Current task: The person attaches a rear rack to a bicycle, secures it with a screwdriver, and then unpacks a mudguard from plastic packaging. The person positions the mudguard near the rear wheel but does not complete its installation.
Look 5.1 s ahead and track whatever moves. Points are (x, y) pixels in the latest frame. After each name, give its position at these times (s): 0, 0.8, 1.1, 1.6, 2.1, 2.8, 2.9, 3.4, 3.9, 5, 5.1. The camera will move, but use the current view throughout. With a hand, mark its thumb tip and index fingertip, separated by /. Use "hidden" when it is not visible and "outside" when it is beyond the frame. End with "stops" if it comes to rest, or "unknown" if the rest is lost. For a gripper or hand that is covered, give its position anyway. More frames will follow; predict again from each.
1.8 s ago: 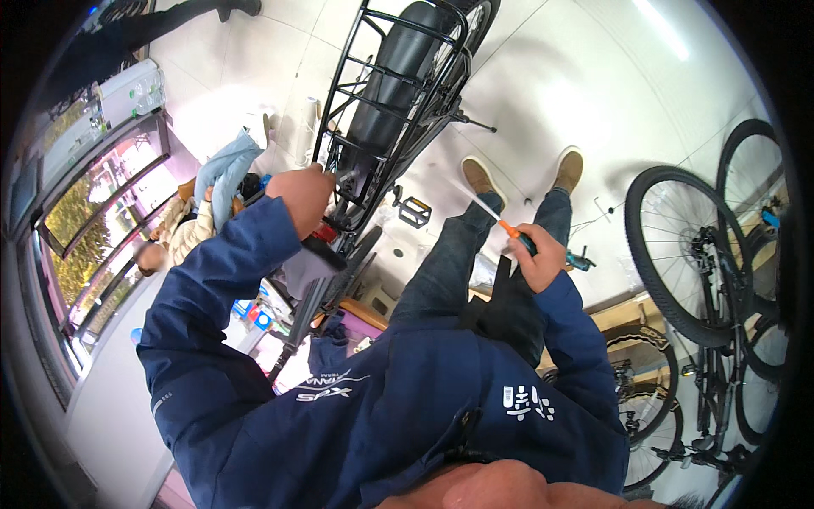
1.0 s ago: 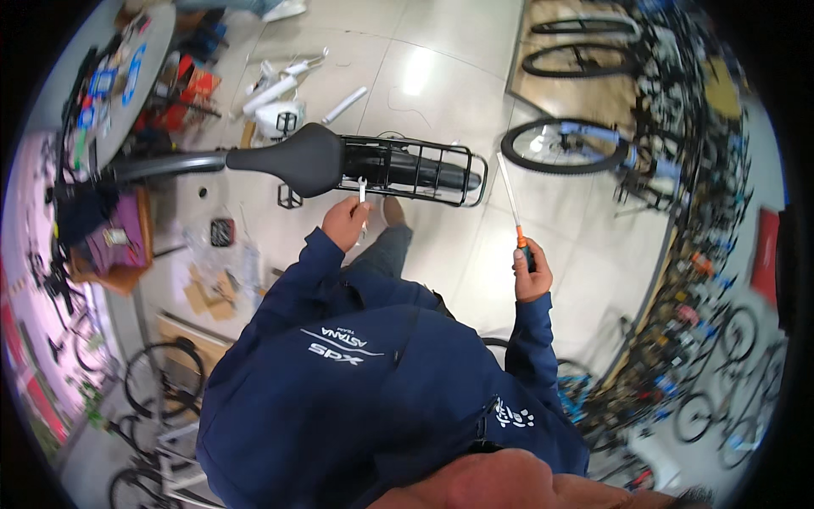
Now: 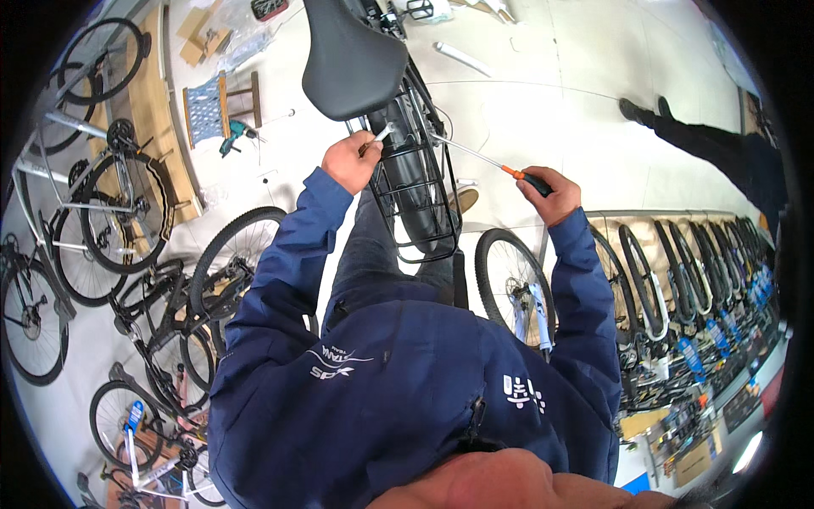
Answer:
orange-handled screwdriver: (504, 168) (510, 157) (509, 156) (506, 160) (509, 157) (517, 113) (519, 114) (518, 112) (518, 118) (502, 125) (503, 126)
small silver wrench: (378, 137) (380, 140) (380, 139) (380, 139) (380, 139) (394, 131) (401, 127) (417, 126) hidden (402, 141) (403, 142)
left hand: (378, 145)/(375, 146) (381, 149)/(378, 150) (379, 150)/(376, 149) (378, 150)/(374, 149) (378, 149)/(374, 149) (394, 135)/(389, 138) (399, 131)/(393, 132) (412, 127)/(400, 133) (420, 128)/(408, 129) (397, 145)/(392, 145) (396, 146)/(392, 144)
right hand: (521, 184)/(527, 172) (527, 171)/(530, 159) (527, 171)/(530, 157) (527, 172)/(530, 158) (529, 170)/(531, 156) (535, 123)/(531, 106) (535, 124)/(532, 106) (532, 122)/(530, 106) (531, 128)/(529, 112) (518, 133)/(518, 119) (518, 134)/(519, 120)

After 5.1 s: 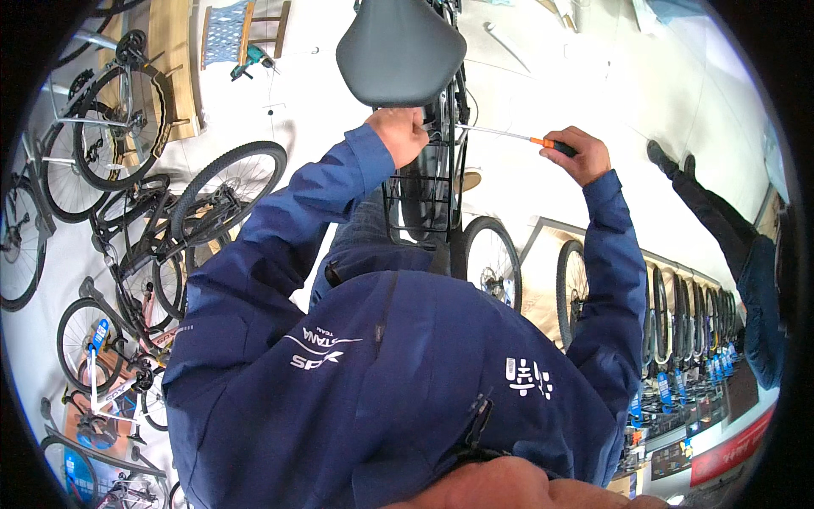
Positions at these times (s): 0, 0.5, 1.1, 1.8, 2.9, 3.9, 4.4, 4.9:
orange-handled screwdriver: (532, 140) (538, 145) (533, 145) (539, 141) (542, 139) (557, 155) (549, 156) (542, 156)
small silver wrench: (426, 126) hidden hidden (429, 114) (436, 158) (432, 93) hidden hidden
left hand: (417, 128)/(414, 124) (433, 98)/(436, 108) (442, 91)/(440, 104) (441, 117)/(436, 119) (442, 149)/(438, 140) (439, 104)/(437, 107) (450, 99)/(453, 112) (440, 101)/(446, 110)
right hand: (544, 154)/(549, 139) (550, 157)/(554, 142) (546, 159)/(551, 145) (550, 154)/(555, 139) (551, 149)/(559, 147) (567, 171)/(566, 150) (560, 172)/(559, 154) (555, 172)/(554, 154)

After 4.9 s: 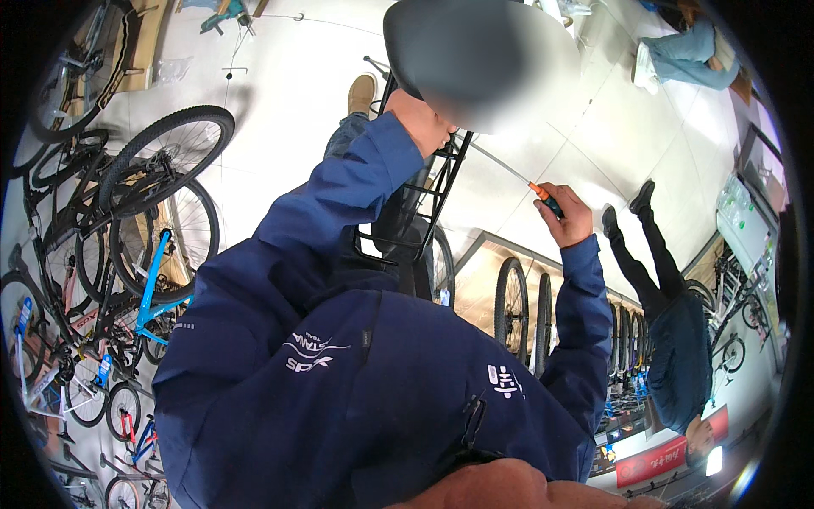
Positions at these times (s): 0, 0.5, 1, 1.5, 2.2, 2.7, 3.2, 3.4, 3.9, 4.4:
orange-handled screwdriver: (530, 185) (533, 179) (536, 168) (534, 161) (533, 155) (545, 170) (454, 256) (429, 267) (415, 278) (437, 262)
small silver wrench: hidden hidden hidden (435, 88) (417, 140) (343, 91) (381, 98) (393, 90) (392, 81) (356, 96)
left hand: (451, 105)/(454, 117) (448, 110)/(444, 114) (463, 92)/(449, 89) (451, 95)/(432, 107) (435, 136)/(433, 132) (334, 88)/(353, 84) (411, 112)/(377, 87) (416, 111)/(389, 91) (404, 89)/(383, 82) (376, 106)/(357, 108)
right hand: (540, 203)/(543, 186) (540, 195)/(546, 180) (547, 185)/(553, 170) (544, 178)/(550, 167) (545, 174)/(550, 159) (543, 191)/(552, 184) (435, 264)/(432, 264) (409, 272)/(406, 272) (397, 283)/(396, 284) (420, 271)/(419, 271)

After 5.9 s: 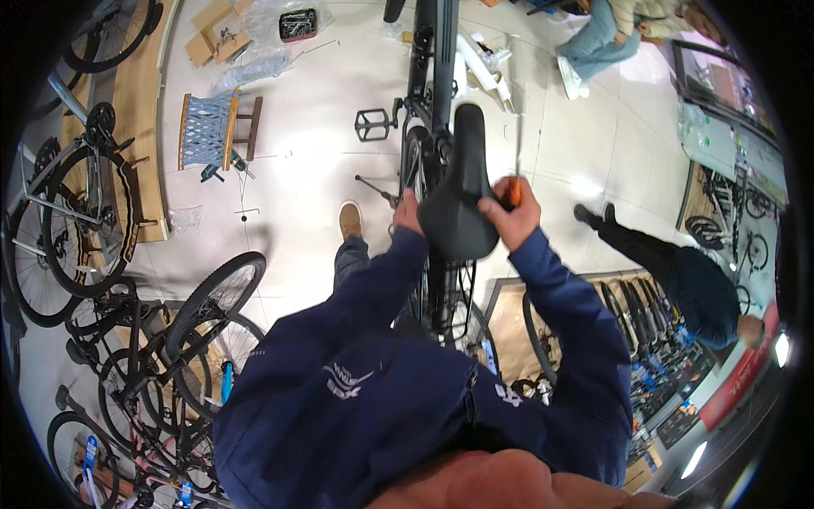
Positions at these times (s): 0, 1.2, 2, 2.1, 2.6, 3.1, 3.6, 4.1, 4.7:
orange-handled screwdriver: (516, 176) (527, 243) (484, 323) (483, 326) (472, 329) (472, 329) (407, 316) (365, 245) (341, 112)
small silver wrench: hidden (371, 228) (370, 307) (367, 310) (350, 313) (324, 312) (255, 269) (233, 199) (303, 135)
left hand: (405, 190)/(424, 207) (380, 225)/(383, 239) (382, 304)/(381, 302) (377, 307)/(377, 305) (360, 311)/(359, 309) (330, 309)/(329, 307) (259, 271)/(261, 267) (235, 197)/(241, 189) (317, 120)/(318, 124)
right hand: (480, 198)/(499, 191) (508, 237)/(502, 238) (472, 317)/(469, 319) (472, 318)/(469, 321) (458, 322)/(457, 326) (457, 319)/(454, 320) (401, 307)/(405, 305) (359, 250)/(363, 247) (320, 144)/(338, 131)

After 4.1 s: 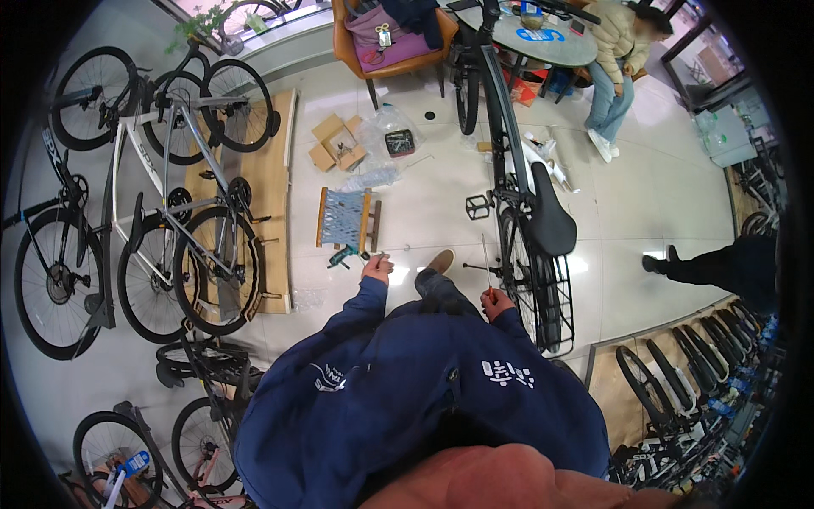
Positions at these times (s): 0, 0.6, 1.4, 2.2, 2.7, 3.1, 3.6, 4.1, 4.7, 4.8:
orange-handled screwdriver: (488, 282) (463, 191) (415, 150) (381, 194) stops
small silver wrench: (380, 260) (436, 210) hidden hidden hidden hidden hidden hidden hidden hidden
left hand: (383, 257)/(386, 254) (445, 199)/(445, 203) (408, 160)/(409, 156) (381, 196)/(383, 195) (380, 180)/(386, 169) (364, 119)/(365, 116) (371, 116)/(373, 110) (394, 155)/(392, 162) (382, 160)/(383, 163) (382, 159)/(383, 161)
right hand: (482, 296)/(484, 295) (450, 214)/(460, 206) (433, 233)/(436, 234) (433, 267)/(436, 269) (438, 266)/(441, 269) (437, 254)/(440, 258) (434, 255)/(437, 256) (428, 266)/(431, 269) (427, 258)/(431, 261) (427, 258)/(432, 261)

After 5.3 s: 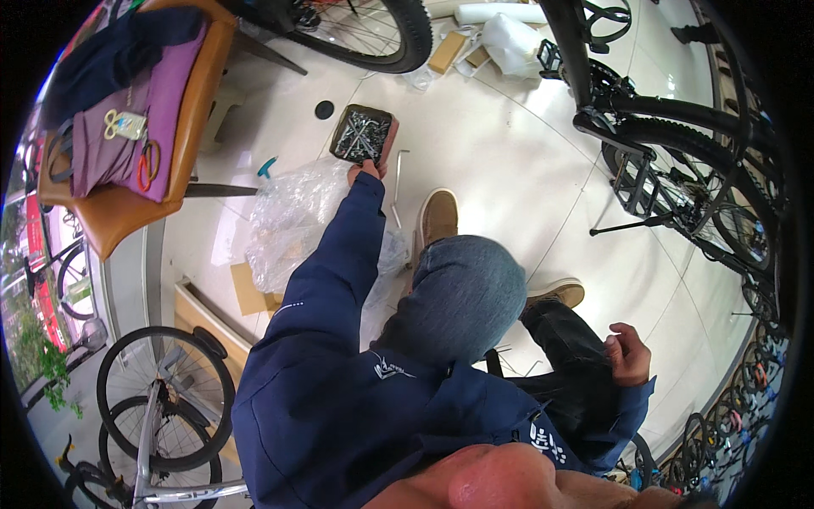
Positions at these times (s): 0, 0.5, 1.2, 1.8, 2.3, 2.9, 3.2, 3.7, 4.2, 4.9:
square tin of screws: (364, 136) (358, 112) (358, 112) (358, 112) (358, 112) (358, 112) (358, 112) (358, 112) (358, 112) hidden
clear bubble wrap bag: (293, 219) (298, 208) (297, 228) (315, 195) (349, 210) (336, 128) (415, 84) (413, 113) (416, 198) (412, 334)
white foam packaging bag: (513, 45) (513, 45) (513, 45) (513, 45) (513, 45) (513, 45) (513, 45) (497, 51) (562, 221) (490, 259)
left hand: (367, 159)/(370, 161) (360, 186)/(351, 185) (304, 228)/(300, 216) (307, 229)/(297, 217) (325, 185)/(315, 180) (453, 110)/(445, 91) (416, 149)/(415, 127) (390, 149)/(384, 133) (388, 119)/(386, 115) (468, 162)/(435, 152)
right hand: (611, 338)/(614, 330) (609, 331)/(612, 322) (613, 315)/(613, 301) (616, 315)/(618, 303) (620, 315)/(623, 302) (505, 134)/(515, 124) (501, 87)/(513, 94) (499, 81)/(497, 90) (547, 211)/(524, 202) (510, 207)/(488, 206)

